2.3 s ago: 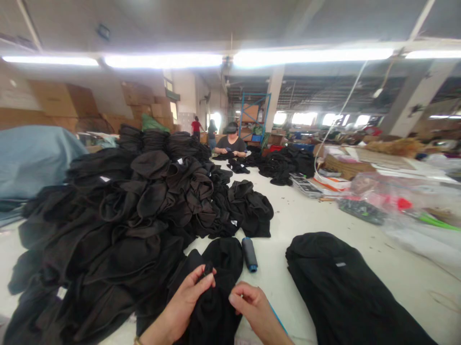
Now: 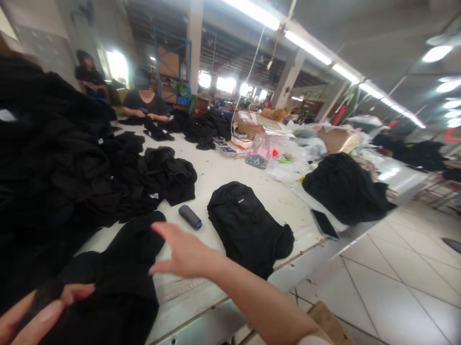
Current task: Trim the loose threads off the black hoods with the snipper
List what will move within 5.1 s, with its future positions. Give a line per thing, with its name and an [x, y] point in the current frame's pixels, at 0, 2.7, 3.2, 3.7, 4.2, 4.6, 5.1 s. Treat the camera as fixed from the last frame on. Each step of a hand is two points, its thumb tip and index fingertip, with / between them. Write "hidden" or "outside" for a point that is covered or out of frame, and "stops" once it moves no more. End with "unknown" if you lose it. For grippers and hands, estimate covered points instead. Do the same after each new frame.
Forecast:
blue-handled thread snipper: hidden hidden hidden [197, 265] [188, 258] [205, 219] [190, 194]
grey thread spool: [190, 218] [190, 218] [190, 218] [190, 218] [190, 218] [204, 196] [200, 187]

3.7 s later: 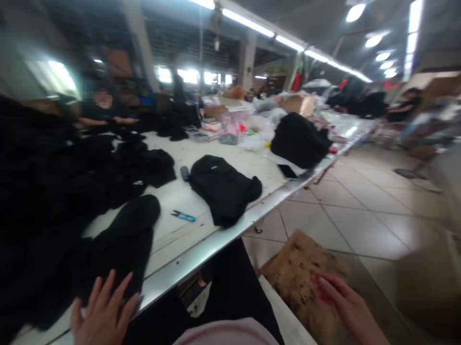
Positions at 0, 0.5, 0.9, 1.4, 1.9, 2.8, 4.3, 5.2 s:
black hood: [119, 254] [119, 254] [119, 254] [119, 254] [149, 229] [165, 264] [172, 261] [178, 266]
blue-handled thread snipper: [184, 217] [175, 214] [185, 188] [169, 174] [154, 168] [135, 237] [116, 254] [139, 222]
grey thread spool: [185, 173] [185, 173] [182, 173] [178, 166] stops
right hand: [319, 282]/[315, 279] [182, 219]/[177, 218] [180, 187]/[180, 190] [167, 179]/[167, 180] [136, 176]/[140, 179] [132, 235]/[135, 236] [111, 258]/[120, 260] [131, 225]/[136, 224]

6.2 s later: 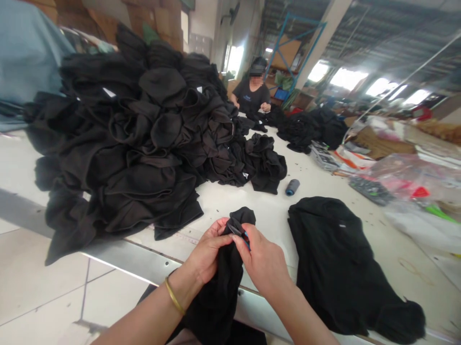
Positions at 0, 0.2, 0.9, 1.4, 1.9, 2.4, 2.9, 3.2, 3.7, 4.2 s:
black hood: [223, 278] [225, 278] [226, 281] [225, 277] [220, 253] [219, 248] [209, 236] [209, 236] [209, 237] [209, 247]
blue-handled thread snipper: [241, 234] [242, 234] [246, 234] [256, 234] [263, 231] [313, 218] [261, 246] [256, 256] [252, 254] [241, 244]
left hand: [236, 240]/[231, 224] [239, 240]/[232, 220] [240, 241]/[234, 221] [237, 240]/[231, 220] [222, 262]/[225, 243] [167, 215]/[173, 213] [235, 249]/[236, 240] [238, 248]/[241, 250] [235, 251]/[238, 251] [195, 225]/[189, 229]
right hand: [236, 237]/[240, 230] [239, 236]/[243, 229] [245, 239]/[245, 234] [252, 235]/[251, 229] [260, 228]/[260, 231] [299, 208]/[305, 213] [263, 248]/[258, 242] [253, 258]/[251, 255] [248, 253]/[245, 255] [242, 252]/[237, 247]

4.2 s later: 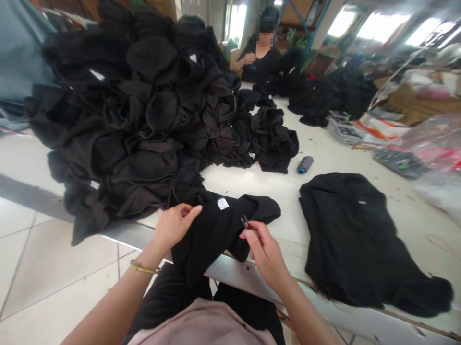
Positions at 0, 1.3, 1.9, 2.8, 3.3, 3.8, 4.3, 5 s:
black hood: [215, 228] [227, 235] [228, 236] [222, 249] [223, 253] [224, 254] stops
blue-handled thread snipper: [246, 224] [227, 232] [229, 232] [236, 239] [234, 241] [234, 239] [235, 239] [237, 243]
left hand: [199, 207]/[194, 212] [208, 223]/[209, 236] [209, 226]/[212, 228] [222, 245]/[220, 225] [221, 254]/[223, 228] [222, 251]/[222, 226] stops
right hand: [247, 232]/[243, 227] [226, 236]/[224, 233] [224, 236]/[226, 224] [236, 247]/[237, 237] [235, 246]/[235, 238] [237, 245]/[236, 239] [238, 248]/[238, 240] [230, 247]/[230, 233]

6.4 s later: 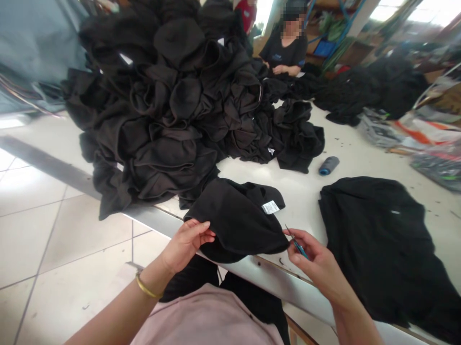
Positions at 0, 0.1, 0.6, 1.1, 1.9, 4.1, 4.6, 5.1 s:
black hood: [238, 220] [235, 221] [230, 218] [232, 216] [249, 225] hidden hidden [242, 227]
blue-handled thread snipper: [297, 245] [284, 241] [232, 235] [236, 236] [298, 238] hidden hidden [319, 226]
left hand: [212, 225]/[211, 229] [214, 226]/[213, 228] [219, 231]/[215, 231] [224, 233]/[219, 234] [210, 230]/[211, 223] unknown
right hand: [285, 247]/[282, 233] [278, 244]/[270, 232] [228, 239]/[228, 235] [233, 236]/[231, 238] [288, 236]/[296, 232] unknown

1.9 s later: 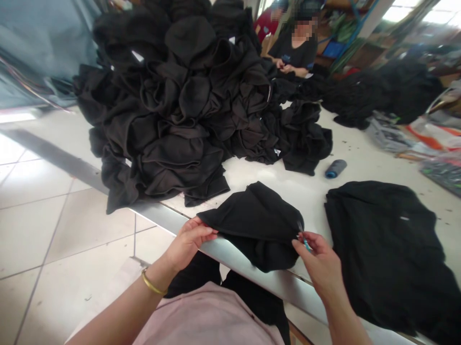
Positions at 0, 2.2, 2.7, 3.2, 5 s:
blue-handled thread snipper: [305, 241] hidden hidden [327, 230] hidden

